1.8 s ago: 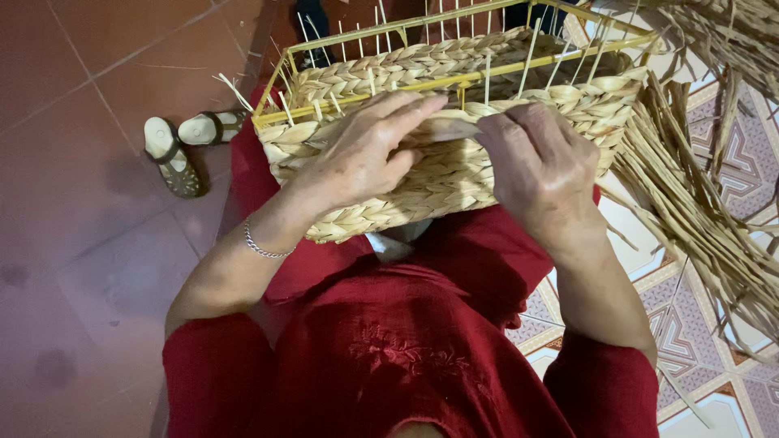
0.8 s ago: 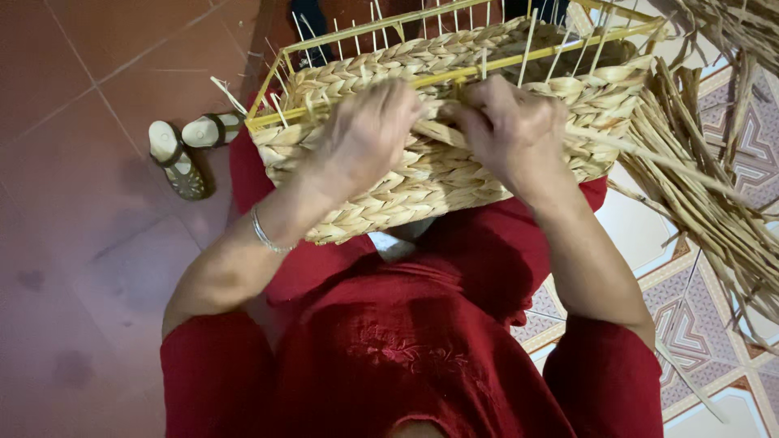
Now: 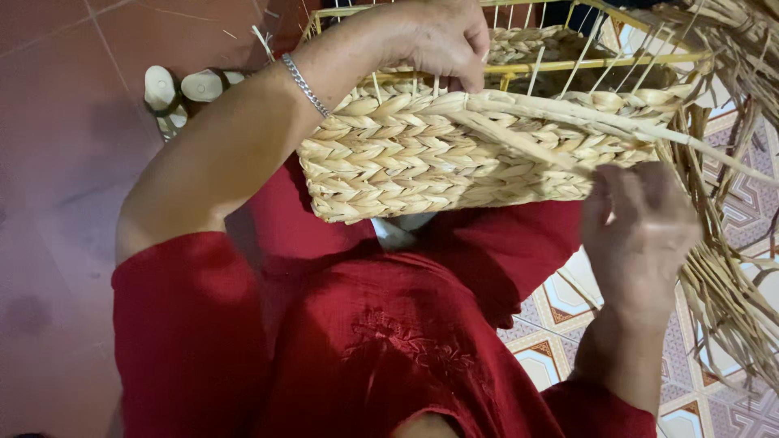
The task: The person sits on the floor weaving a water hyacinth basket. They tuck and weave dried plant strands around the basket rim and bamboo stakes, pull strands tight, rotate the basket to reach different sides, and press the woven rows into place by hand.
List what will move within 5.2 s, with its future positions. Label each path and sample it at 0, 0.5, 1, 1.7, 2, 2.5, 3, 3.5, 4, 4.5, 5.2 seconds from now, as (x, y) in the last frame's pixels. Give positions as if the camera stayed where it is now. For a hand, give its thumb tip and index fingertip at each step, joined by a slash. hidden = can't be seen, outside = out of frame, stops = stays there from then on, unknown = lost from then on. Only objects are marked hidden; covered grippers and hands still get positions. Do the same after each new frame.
woven water hyacinth basket: (487, 119) (495, 103) (497, 69) (499, 81) (494, 78) (510, 68) (504, 80) (521, 79) (530, 80) (496, 101) (467, 117)
tan dried hyacinth strand: (536, 148) (508, 42) (513, 109) (469, 30) (464, 21) (525, 0) outside outside (602, 4) (553, 29) (538, 163)
long pale dried hyacinth strand: (609, 122) (647, 108) (661, 73) (654, 77) (655, 81) (652, 95) (679, 106) (702, 118) (724, 119) (612, 162) (524, 195)
left hand: (471, 91)/(461, 84) (477, 79)/(488, 67) (475, 48)/(501, 48) outside/(424, 4) (448, 1)/(452, 3) (503, 48)/(481, 58) (540, 49)/(546, 57) (550, 43)/(577, 26) (379, 63)/(382, 27) (335, 38)/(338, 48) (317, 33)/(321, 28)
right hand: (608, 188)/(609, 177) (491, 114)/(504, 99) (490, 90)/(506, 54) (487, 86)/(494, 53) (487, 89)/(497, 52) (492, 93)/(499, 62) (574, 84)/(580, 68) (591, 48)/(593, 42) (558, 41)/(546, 40) (559, 116)/(561, 120) (592, 212)/(618, 223)

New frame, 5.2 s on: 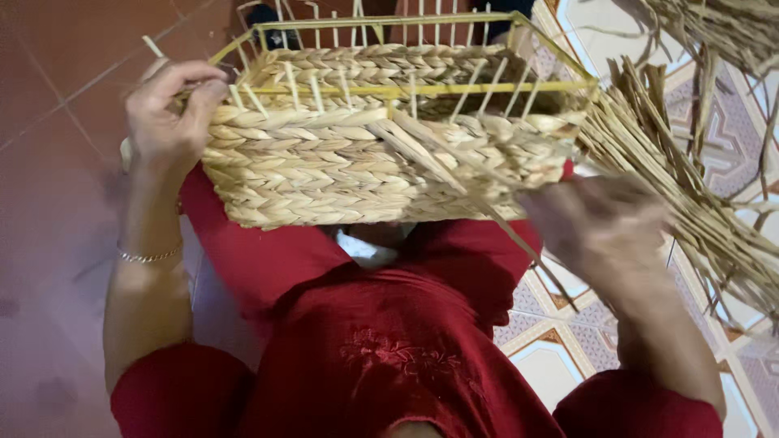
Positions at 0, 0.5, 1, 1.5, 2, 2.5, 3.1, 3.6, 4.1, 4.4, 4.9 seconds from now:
woven water hyacinth basket: (392, 129) (389, 138) (420, 139) (393, 122) (400, 115) (387, 106) (392, 110) (394, 107) (395, 108) (392, 109) (397, 116)
tan dried hyacinth strand: (469, 161) (477, 181) (509, 181) (507, 173) (466, 120) hidden hidden hidden hidden hidden hidden
long pale dried hyacinth strand: (469, 195) (470, 219) (459, 226) (451, 214) (455, 234) (469, 229) (506, 130) (500, 84) (505, 96) (511, 106) hidden
yellowish dried hyacinth strand: hidden hidden hidden (656, 167) (596, 158) (564, 145) (473, 118) (502, 153) (490, 156) (487, 167) (481, 203)
left hand: (214, 82)/(218, 76) (339, 169)/(352, 157) (388, 163)/(408, 157) (378, 167)/(399, 151) (395, 153)/(408, 138) (401, 141)/(404, 124) (408, 100)/(413, 48) (417, 96)/(444, 85) (438, 105)/(434, 96) (426, 95)/(428, 102) (411, 99)/(418, 93)
right hand: (533, 200)/(562, 207) (576, 221)/(587, 224) (580, 174)/(589, 168) (657, 168)/(655, 162) (513, 143)/(519, 133) (436, 101)/(438, 91) (495, 135)/(492, 107) (506, 60)/(508, 70) (502, 90)/(525, 92) (488, 102)/(523, 114) (627, 154)/(621, 171)

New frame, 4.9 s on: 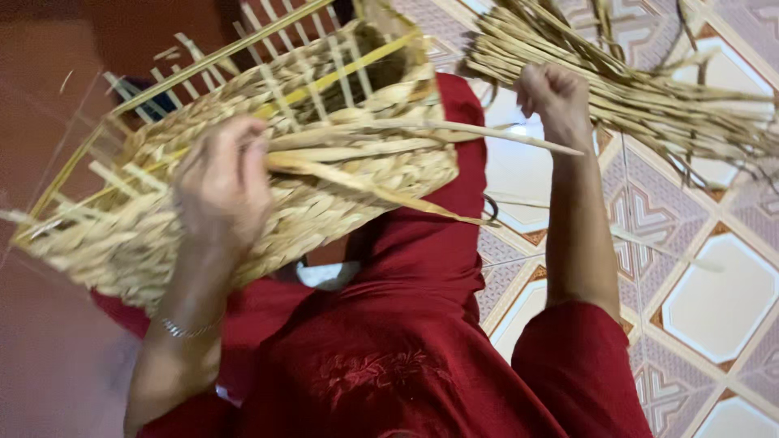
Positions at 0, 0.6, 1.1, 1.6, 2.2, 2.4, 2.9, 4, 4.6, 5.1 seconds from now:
woven water hyacinth basket: (250, 152) (272, 133) (255, 132) (240, 139) (242, 140) (243, 136) (240, 144) (249, 144) stops
yellowish dried hyacinth strand: (377, 192) (386, 182) (380, 159) (413, 186) (393, 182) (376, 174) (379, 174) hidden hidden hidden
long flat dried hyacinth strand: hidden hidden (708, 63) (453, 75) (450, 39) (453, 35) (451, 54) (333, 74) (484, 20) (379, 78)
left hand: (256, 129)/(256, 122) (262, 127)/(254, 111) (276, 126)/(263, 115) (284, 144)/(274, 156) (285, 149)/(270, 158) (288, 118)/(275, 131) (265, 83)/(261, 65) (339, 129)/(321, 120) (299, 114)/(292, 118) (292, 73)/(289, 36)
right hand: (519, 71)/(522, 91) (494, 42)/(498, 36) outside (311, 104)/(315, 98) (306, 89)/(304, 92) (302, 102)/(306, 93) (340, 133)/(357, 101) (343, 47)/(326, 26) (342, 85)/(374, 75) (392, 96)/(393, 71)

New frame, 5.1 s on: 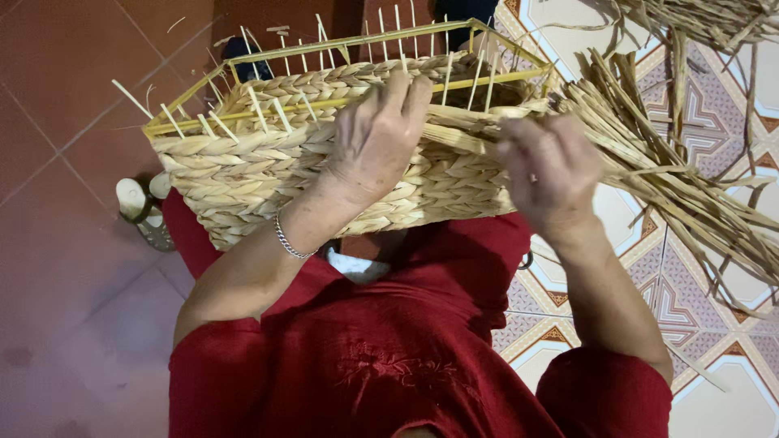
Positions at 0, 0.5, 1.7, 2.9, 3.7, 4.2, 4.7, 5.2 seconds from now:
long flat dried hyacinth strand: (487, 119) (558, 126) (583, 110) (582, 123) (639, 133) (641, 131) (626, 127) (627, 151)
left hand: (409, 90)/(424, 60) (414, 121)/(447, 92) (435, 137)/(423, 143) (449, 99)/(449, 89) (445, 123)/(480, 85) (471, 110)/(475, 92) (449, 151)/(444, 149) (464, 97)/(469, 63)
right hand: (493, 139)/(507, 118) (489, 164)/(482, 127) (456, 106)/(471, 100) (502, 134)/(496, 121) (521, 111)/(540, 105) (523, 92)/(529, 85) (480, 107)/(516, 98) (509, 124)/(535, 123)

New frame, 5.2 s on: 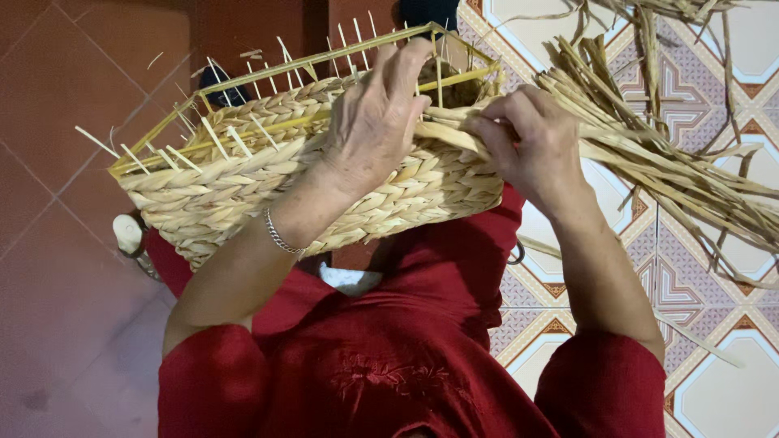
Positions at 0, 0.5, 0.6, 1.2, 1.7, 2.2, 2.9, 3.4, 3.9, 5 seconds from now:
long flat dried hyacinth strand: (584, 131) (549, 121) (551, 122) (635, 96) (598, 106) (584, 130) (564, 118) (602, 126) (602, 126) (607, 116)
left hand: (419, 97)/(417, 63) (437, 98)/(444, 96) (420, 98)/(449, 87) (443, 141)/(442, 131) (441, 132)/(429, 138) (441, 76)/(451, 59) (441, 100)/(448, 87) (439, 101)/(474, 68) (454, 101)/(444, 107) (478, 109)/(479, 73)
right hand: (468, 119)/(492, 114) (493, 156)/(502, 140) (489, 164)/(505, 139) (490, 93)/(493, 93) (461, 101)/(497, 87) (486, 115)/(494, 121) (511, 109)/(513, 103) (497, 103)/(510, 90) (501, 106)/(511, 96) (506, 93)/(514, 86)

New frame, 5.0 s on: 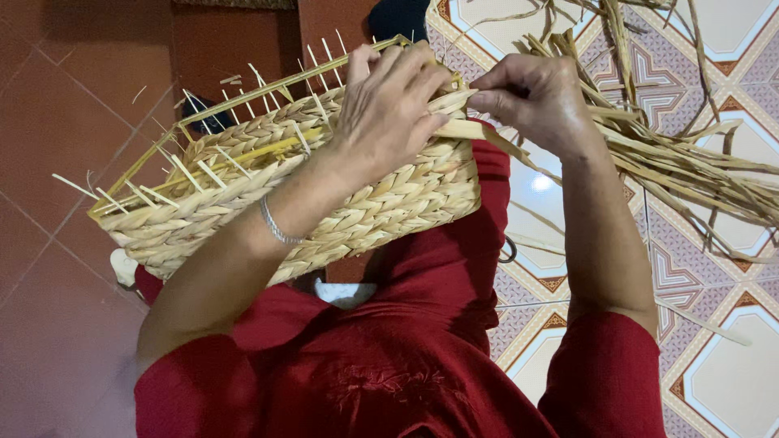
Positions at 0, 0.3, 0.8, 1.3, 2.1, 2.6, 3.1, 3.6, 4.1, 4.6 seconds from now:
woven water hyacinth basket: (295, 168) (296, 166) (295, 166) (292, 180) (293, 162) (294, 160) (293, 150) (296, 155) (296, 165) (299, 179)
long flat dried hyacinth strand: (572, 109) (582, 98) (535, 127) (537, 119) (468, 33) (485, 12) (631, 45) (450, 235) (259, 152) (450, 243)
left hand: (445, 116)/(442, 81) (431, 120)/(416, 130) (431, 100)/(430, 92) (435, 105)/(436, 87) (441, 108)/(448, 92) (437, 3)/(436, 59) (440, 101)/(451, 98) (435, 80)/(418, 84) (438, 81)/(418, 79) (444, 107)/(459, 91)
right hand: (473, 96)/(480, 89) (448, 99)/(477, 80) (466, 111)/(480, 112) (510, 183)/(506, 168) (458, 104)/(460, 102) (464, 114)/(454, 104) (468, 114)/(454, 96) (465, 87)/(455, 75) (470, 91)/(479, 92) (460, 86)/(473, 84)

